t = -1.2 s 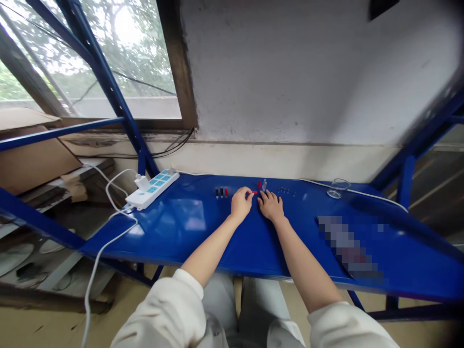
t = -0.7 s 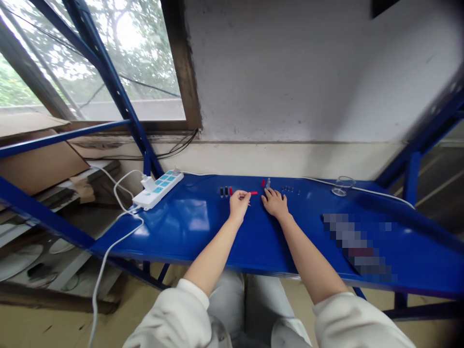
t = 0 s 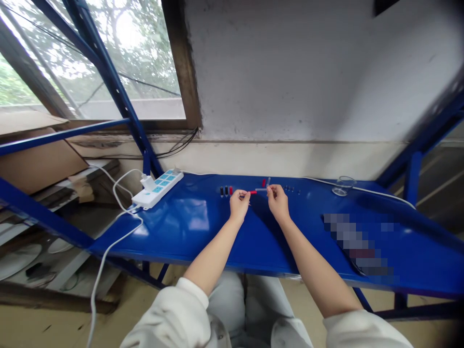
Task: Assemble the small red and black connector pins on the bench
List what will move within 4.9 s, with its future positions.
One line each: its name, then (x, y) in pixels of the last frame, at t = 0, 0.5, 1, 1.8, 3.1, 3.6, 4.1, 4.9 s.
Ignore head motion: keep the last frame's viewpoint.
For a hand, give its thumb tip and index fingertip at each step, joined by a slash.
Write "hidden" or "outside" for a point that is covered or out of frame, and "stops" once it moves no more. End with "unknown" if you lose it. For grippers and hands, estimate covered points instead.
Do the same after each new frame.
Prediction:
clear pen-like barrel with red grip: (252, 192) (250, 191) (251, 191) (254, 191) (234, 192) stops
left hand: (250, 193)/(248, 194) (247, 193)/(245, 193) (249, 191)/(248, 194) (251, 191)/(248, 193) (234, 188)/(234, 188) (236, 188)/(235, 188) (238, 187)/(237, 184) (263, 190)/(265, 176)
right hand: (269, 188)/(268, 189) (269, 188)/(268, 191) (269, 187)/(269, 191) (266, 188)/(267, 191) (263, 195)/(258, 190) (262, 196)/(258, 192) (264, 195)/(260, 192) (273, 197)/(271, 197)

